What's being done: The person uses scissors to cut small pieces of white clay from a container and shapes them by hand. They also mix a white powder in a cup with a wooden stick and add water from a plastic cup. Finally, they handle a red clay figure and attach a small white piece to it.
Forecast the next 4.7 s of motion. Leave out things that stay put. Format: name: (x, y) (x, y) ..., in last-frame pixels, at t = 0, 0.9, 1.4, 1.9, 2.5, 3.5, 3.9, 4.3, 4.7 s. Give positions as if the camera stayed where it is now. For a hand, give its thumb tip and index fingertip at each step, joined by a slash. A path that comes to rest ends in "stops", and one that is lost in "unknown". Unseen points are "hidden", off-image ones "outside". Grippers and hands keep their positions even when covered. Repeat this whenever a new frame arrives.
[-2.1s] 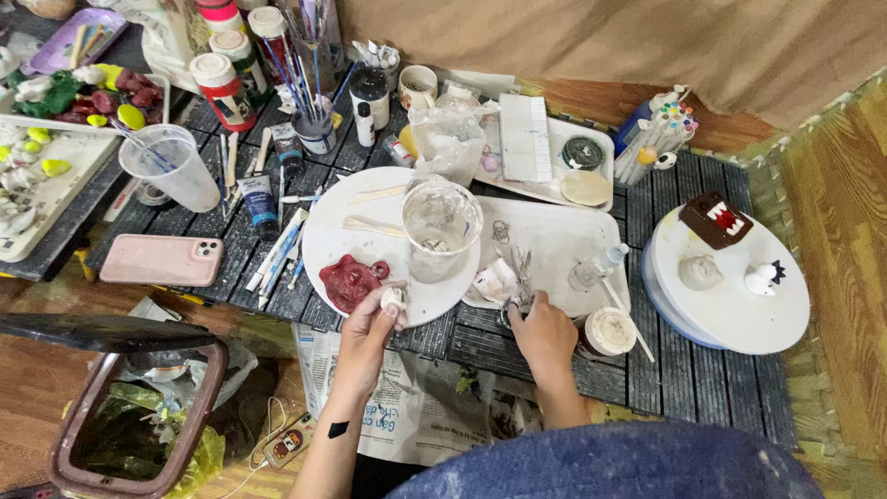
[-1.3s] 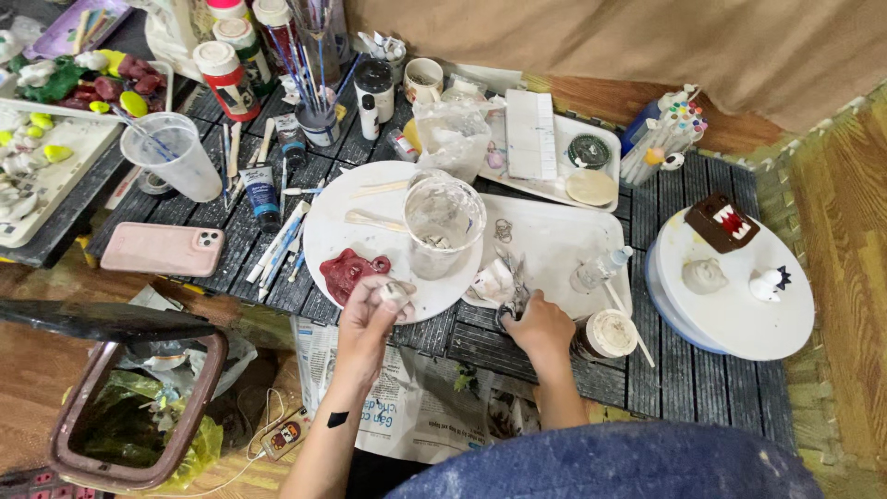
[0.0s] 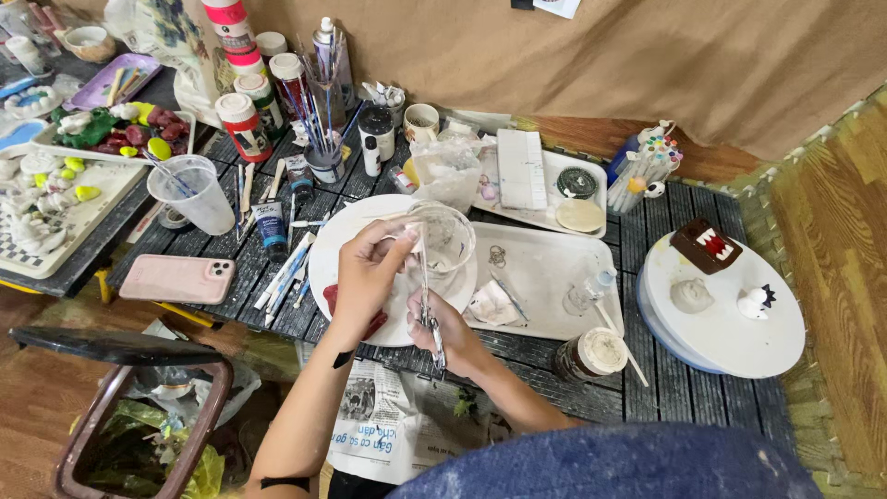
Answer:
metal scissors: (428, 308) (439, 292) (440, 286) (440, 291) (443, 286) (443, 287) stops
left hand: (412, 241)/(415, 221) (424, 254)/(412, 229) (421, 248)/(414, 220) (421, 249)/(415, 241) (428, 259)/(415, 229) (417, 261)/(412, 222) (421, 262)/(415, 226) (424, 257)/(420, 220) (425, 260)/(413, 226)
right hand: (407, 327)/(414, 318) (420, 296)/(419, 310) (435, 283)/(425, 311) (423, 295)/(425, 314) (436, 280)/(424, 308) (434, 288)/(429, 315) (427, 288)/(425, 315) (427, 294)/(422, 310) (438, 299)/(428, 317)

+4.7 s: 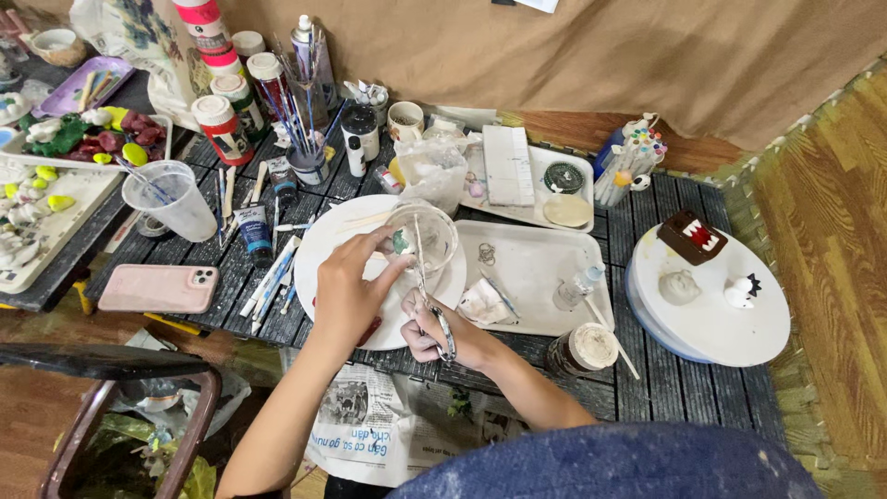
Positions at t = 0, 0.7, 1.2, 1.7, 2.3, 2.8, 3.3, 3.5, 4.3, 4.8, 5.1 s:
small white and green clay figurine: (399, 241) (400, 245) (399, 245) (398, 245) (403, 250) (374, 240) (394, 283) (410, 288) (405, 233) (405, 243) (408, 242)
metal scissors: (428, 295) (423, 296) (424, 297) (417, 301) (423, 296) (439, 307) (436, 338) (423, 342) (415, 283) (423, 281) (430, 282)
left hand: (408, 263)/(394, 229) (404, 265)/(388, 240) (404, 266)/(389, 236) (400, 268)/(393, 232) (408, 268)/(396, 243) (362, 247)/(375, 225) (392, 299)/(386, 276) (402, 308)/(399, 293) (402, 249)/(400, 219) (405, 256)/(405, 234) (408, 256)/(407, 232)
right hand: (422, 302)/(414, 320) (407, 302)/(402, 314) (406, 299)/(411, 322) (413, 307)/(407, 317) (410, 297)/(401, 311) (418, 340)/(418, 325) (422, 362)/(425, 330) (414, 374)/(413, 339) (428, 280)/(416, 312) (419, 289)/(419, 322) (422, 290)/(423, 322)

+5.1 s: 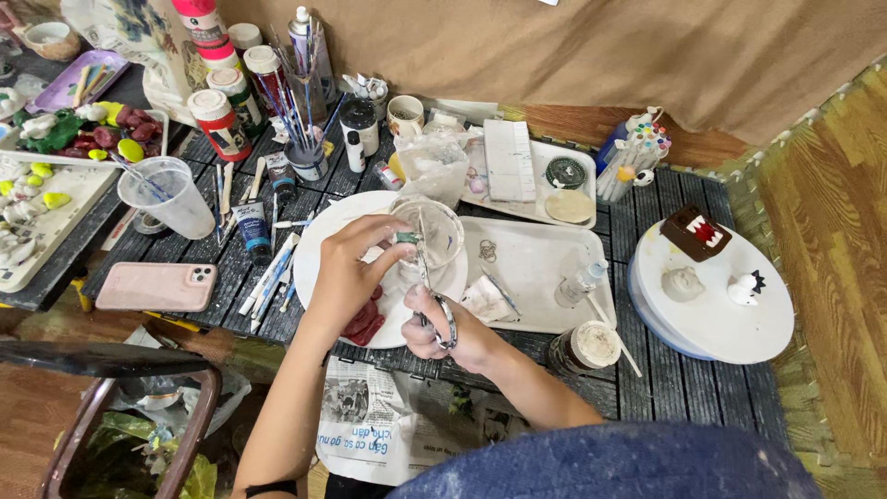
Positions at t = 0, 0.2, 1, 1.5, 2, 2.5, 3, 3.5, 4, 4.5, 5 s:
small white and green clay figurine: (407, 238) (395, 238) (383, 317) (367, 344) (342, 335) (350, 336) (396, 329) (411, 332) (414, 336) stops
metal scissors: (430, 287) (438, 299) (486, 331) (496, 310) (474, 290) stops
thin metal sculpting tool: (502, 294) (502, 294) (502, 294) (503, 280) (505, 268) (506, 259) (441, 344) (446, 352) (450, 355) (441, 361) (452, 358)
crumpled stained white tissue: (485, 299) (485, 299) (485, 299) (485, 299) (469, 293) (483, 278) stops
left hand: (408, 253)/(406, 229) (401, 252)/(395, 224) (376, 328)/(380, 307) (364, 349)/(372, 334) (337, 346)/(342, 330) (348, 344)/(353, 325) (396, 346)/(397, 319) (406, 345)/(414, 320) (408, 348)/(415, 325) (423, 356)/(421, 333) (424, 357)/(426, 331)
right hand: (422, 288)/(423, 319) (421, 326)/(426, 322) (491, 362)/(499, 306) (488, 344)/(524, 343) (471, 293)/(477, 283) (498, 250)/(500, 246) (442, 351)/(444, 340) (438, 360)/(445, 343) (443, 359)/(450, 347) (435, 364)/(443, 356) (450, 365)/(457, 357)

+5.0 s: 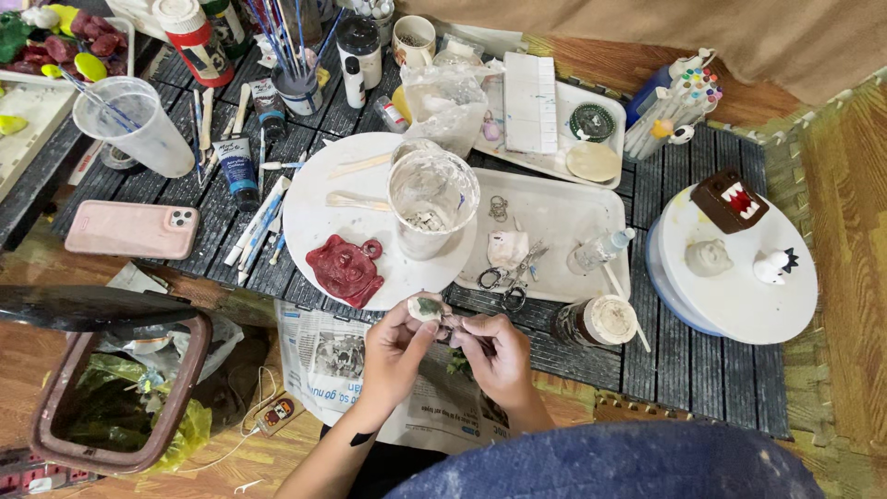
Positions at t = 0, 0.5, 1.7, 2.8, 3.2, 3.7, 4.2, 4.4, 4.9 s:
small white and green clay figurine: (425, 308) (431, 312) (424, 320) (426, 309) (428, 292) (438, 307) (444, 309) stops
thin metal sculpting tool: (464, 331) (464, 334) (458, 333) (459, 319) (469, 312) (480, 315) (480, 306) (484, 306) (483, 313)
left hand: (433, 326)/(437, 298) (437, 331)/(440, 295) (428, 329)/(432, 305) (432, 321)/(439, 294) (434, 306)/(444, 278) (442, 313)/(456, 290) (445, 322)/(460, 297) (443, 320)/(459, 291) (434, 329)/(458, 284)
right hand: (461, 335)/(469, 327) (457, 338)/(466, 328) (447, 335)/(444, 318) (451, 327)/(444, 315) (466, 321)/(461, 297) (457, 311)/(462, 295) (465, 299)/(468, 286) (464, 299)/(467, 295) (461, 303)/(462, 293)

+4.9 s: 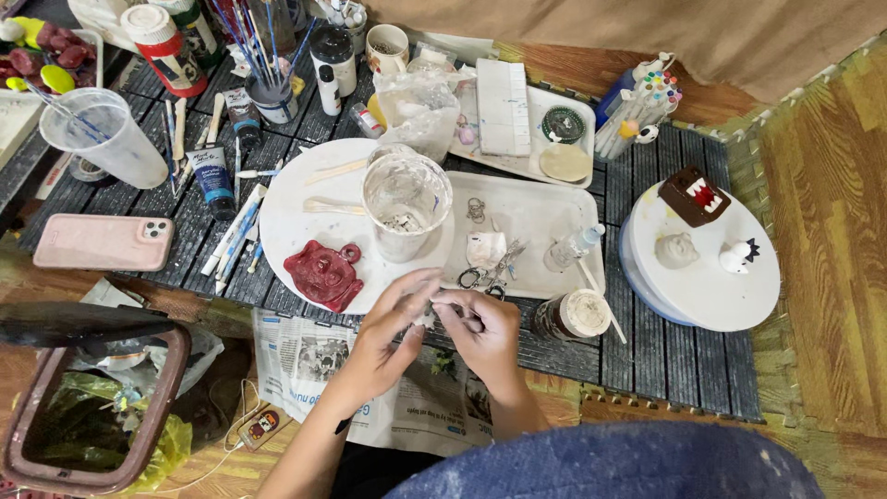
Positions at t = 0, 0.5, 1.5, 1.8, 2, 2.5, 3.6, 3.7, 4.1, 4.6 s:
small white and green clay figurine: (425, 316) (419, 317) (412, 315) (416, 317) (418, 319) (413, 316) (396, 305) (396, 307) (407, 309) (415, 318)
thin metal sculpting tool: (463, 315) (458, 322) (443, 327) (447, 329) (450, 326) (449, 317) (421, 317) (419, 318) (432, 323) (441, 331)
left hand: (415, 332)/(436, 286) (426, 336)/(399, 275) (415, 337)/(408, 301) (418, 338)/(412, 307) (420, 341)/(417, 304) (414, 339)/(414, 304) (386, 315)/(398, 286) (390, 317)/(395, 284) (402, 324)/(410, 290) (420, 332)/(412, 298)
right hand: (441, 305)/(441, 296) (437, 315)/(440, 308) (432, 329)/(430, 301) (433, 324)/(432, 308) (440, 322)/(438, 309) (439, 329)/(443, 300) (419, 327)/(424, 290) (417, 327)/(419, 292) (425, 328)/(425, 301) (431, 334)/(431, 309)

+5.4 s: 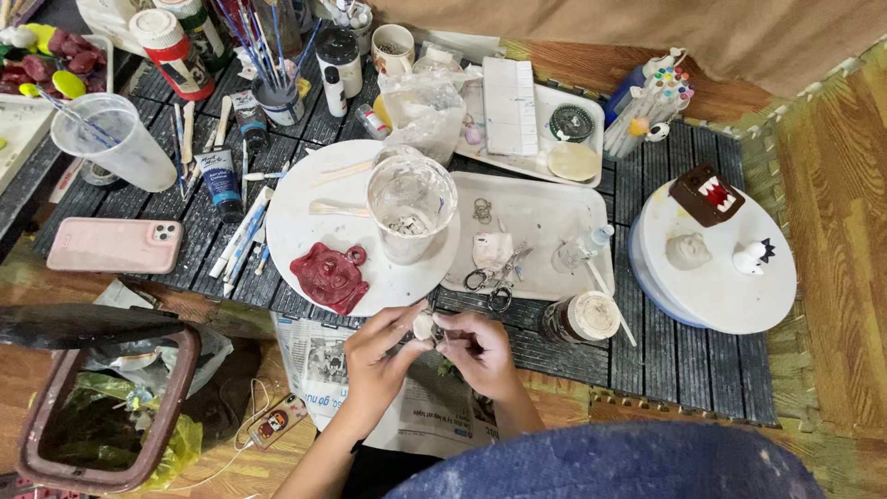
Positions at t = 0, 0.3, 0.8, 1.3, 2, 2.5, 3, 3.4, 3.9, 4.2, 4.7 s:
left hand: (431, 343)/(422, 303) (440, 347)/(431, 307) (439, 349)/(432, 304) (437, 341)/(442, 310) (426, 321)/(447, 314) (423, 319)/(441, 309) (421, 319)/(436, 303) (428, 329)/(437, 305) stops
right hand: (440, 343)/(439, 321) (449, 337)/(453, 336) (450, 348)/(453, 311) (454, 335)/(455, 325) (449, 340)/(457, 328) (445, 331)/(454, 325) (448, 334)/(449, 307) (448, 327)/(445, 316) (450, 339)/(454, 304) (453, 337)/(453, 312) (453, 330)/(450, 308)

